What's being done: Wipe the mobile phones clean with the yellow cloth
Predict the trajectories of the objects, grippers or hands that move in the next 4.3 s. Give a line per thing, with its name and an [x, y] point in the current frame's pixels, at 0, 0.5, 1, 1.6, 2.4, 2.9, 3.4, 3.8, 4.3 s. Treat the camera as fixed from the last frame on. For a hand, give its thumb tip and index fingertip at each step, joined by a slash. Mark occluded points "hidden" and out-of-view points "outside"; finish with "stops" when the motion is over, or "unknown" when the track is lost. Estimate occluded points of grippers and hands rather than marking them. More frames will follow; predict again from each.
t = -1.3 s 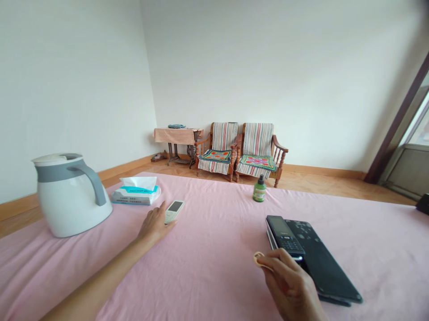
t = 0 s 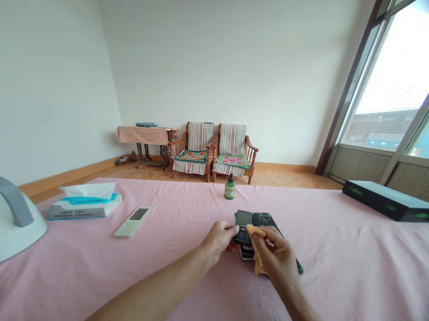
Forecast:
yellow cloth: [257, 245] [256, 252] [254, 253] [253, 253] [263, 246] [264, 248] [263, 250] [264, 251] [261, 255]
black keypad phone: [243, 227] [178, 214] [156, 216] [134, 217] [139, 216] [132, 222] stops
blue keypad phone: hidden [246, 232] [246, 232] [246, 232] [246, 232] [246, 232] [243, 230] [233, 232] [140, 210]
left hand: [240, 226]/[240, 227] [178, 217]/[179, 216] unknown
right hand: [253, 231]/[249, 235] [252, 242]/[250, 236] [249, 249]/[247, 238] [248, 252]/[246, 238] [259, 231]/[257, 233] [259, 230]/[257, 235] [258, 232]/[255, 235] [258, 233]/[256, 236] [255, 242]/[253, 236]

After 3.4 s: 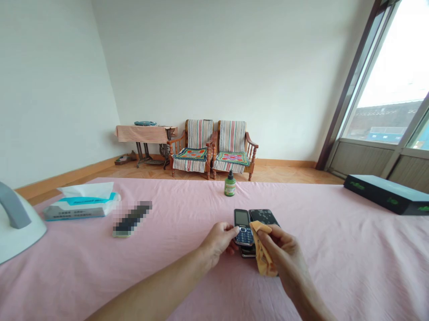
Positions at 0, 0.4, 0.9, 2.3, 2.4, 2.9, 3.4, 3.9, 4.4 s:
yellow cloth: [263, 248] [264, 248] [261, 252] [260, 252] [260, 252] [259, 253] [259, 252] [272, 243] [273, 245]
blue keypad phone: [243, 227] [233, 229] [139, 209] [137, 212] [137, 212] [137, 211] [134, 212] [128, 218] [128, 218]
left hand: [240, 226]/[240, 231] [230, 228]/[230, 233] [140, 210]/[140, 209] [138, 221]/[131, 212] [140, 221]/[130, 207] [138, 218]/[130, 206] [140, 216]/[127, 204] [208, 244]/[205, 217] [262, 265]/[252, 211]
right hand: [257, 230]/[254, 232] [258, 230]/[255, 233] [254, 239]/[253, 234] [253, 240]/[252, 234] [253, 242]/[252, 234] [253, 242]/[252, 235] [254, 242]/[252, 235] [268, 226]/[265, 229] [269, 225]/[264, 228]

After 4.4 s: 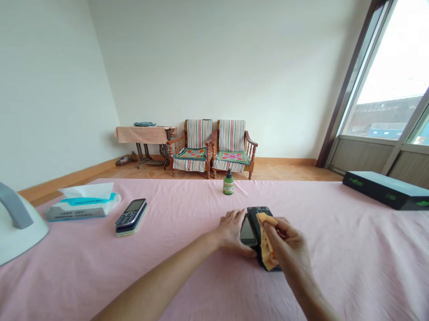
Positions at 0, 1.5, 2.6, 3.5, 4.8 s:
yellow cloth: [268, 241] [262, 243] [267, 244] [263, 245] [261, 248]
small white-edged touchscreen phone: [247, 231] [128, 212] [124, 214] [124, 214] [129, 217]
silver and black keypad phone: hidden [239, 238] [212, 239] [123, 209] [127, 210]
left hand: [259, 261]/[250, 209] [137, 226]/[135, 194] [216, 266]/[223, 213] [119, 223]/[140, 197] [134, 229]/[111, 212]
right hand: [264, 221]/[260, 225] [258, 233]/[258, 227] [263, 226]/[263, 227] [257, 237]/[261, 231] [256, 235]/[256, 229]

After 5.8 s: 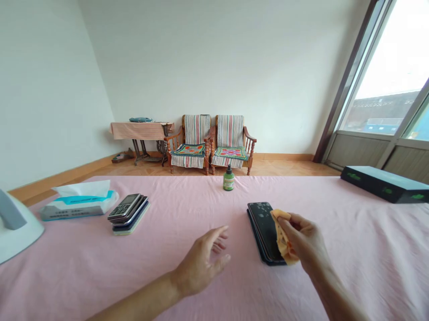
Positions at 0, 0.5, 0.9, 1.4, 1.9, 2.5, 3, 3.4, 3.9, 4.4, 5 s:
yellow cloth: [284, 237] [275, 240] [275, 241] [273, 242] [274, 241] [283, 234] [280, 239] [277, 241] [272, 243] [270, 244] [269, 245]
black smartphone with speckled pattern: [268, 229] [259, 231] [196, 224] [159, 221] [150, 218] [132, 224] stops
black smartphone: hidden hidden [261, 225] [261, 225] [261, 225] [261, 225] [264, 228] [251, 236] [164, 215] [161, 220] [167, 214]
left hand: [227, 258]/[229, 230] [257, 228]/[254, 231] [197, 217]/[197, 221] [164, 229]/[169, 215] [170, 229]/[180, 215] [187, 231]/[196, 213] [262, 238]/[265, 234] [247, 232]/[242, 236] [163, 212]/[162, 208] [154, 216]/[152, 210] [172, 229]/[173, 212]
right hand: [277, 216]/[275, 219] [269, 218]/[265, 222] [269, 222]/[267, 224] [265, 225]/[264, 227] [266, 226]/[266, 226] [278, 215]/[276, 215] [271, 218]/[269, 220] [269, 222]/[265, 223] [264, 224]/[263, 229] [263, 227]/[263, 234] [261, 228]/[262, 234]

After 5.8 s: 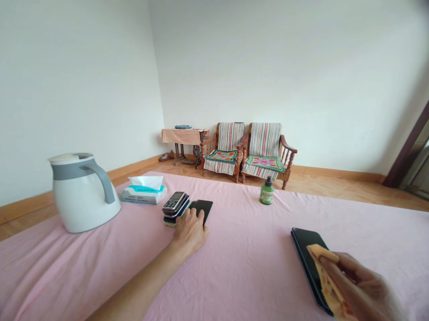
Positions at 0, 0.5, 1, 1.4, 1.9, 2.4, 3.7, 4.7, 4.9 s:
yellow cloth: [330, 281] [335, 281] [339, 279] [328, 278] [329, 283] [325, 284] [323, 285] [320, 283] [324, 285]
blue-edged smartphone: [308, 254] [308, 254] [308, 254] [298, 259] [228, 225] [196, 217] [202, 212] [199, 209] [199, 209]
left hand: [203, 225]/[203, 214] [201, 225]/[202, 210] [293, 282]/[290, 255] [308, 257]/[302, 264] [225, 222]/[225, 228] [192, 210]/[189, 204] [203, 223]/[195, 217] [202, 211]/[199, 204] [204, 212]/[201, 204]
right hand: [319, 258]/[316, 262] [323, 255]/[320, 257] [326, 250]/[322, 254] [315, 251]/[311, 258] [318, 253]/[312, 255] [313, 256]/[307, 258] [311, 257]/[307, 263] [309, 260]/[305, 261] [311, 257]/[308, 263]

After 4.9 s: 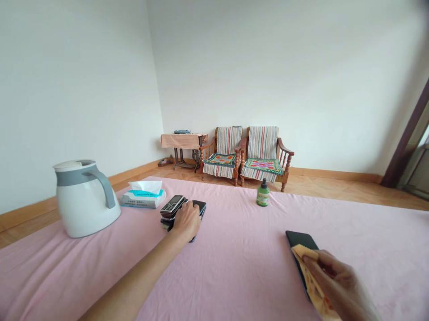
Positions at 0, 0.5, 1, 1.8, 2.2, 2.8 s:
yellow cloth: [314, 281] [313, 284] [312, 283] [312, 283] [312, 285] [337, 275]
blue-edged smartphone: [197, 212] [191, 219] [190, 220] [191, 220] stops
left hand: [202, 215]/[200, 208] [183, 235]/[177, 222] [186, 239]/[176, 220] [188, 234]/[183, 216] [190, 236]/[182, 217] [216, 247]/[219, 225]
right hand: [302, 255]/[301, 261] [299, 260]/[297, 260] [302, 257]/[297, 258] [299, 259]/[297, 260] [300, 259]/[296, 257] [325, 247]/[321, 249]

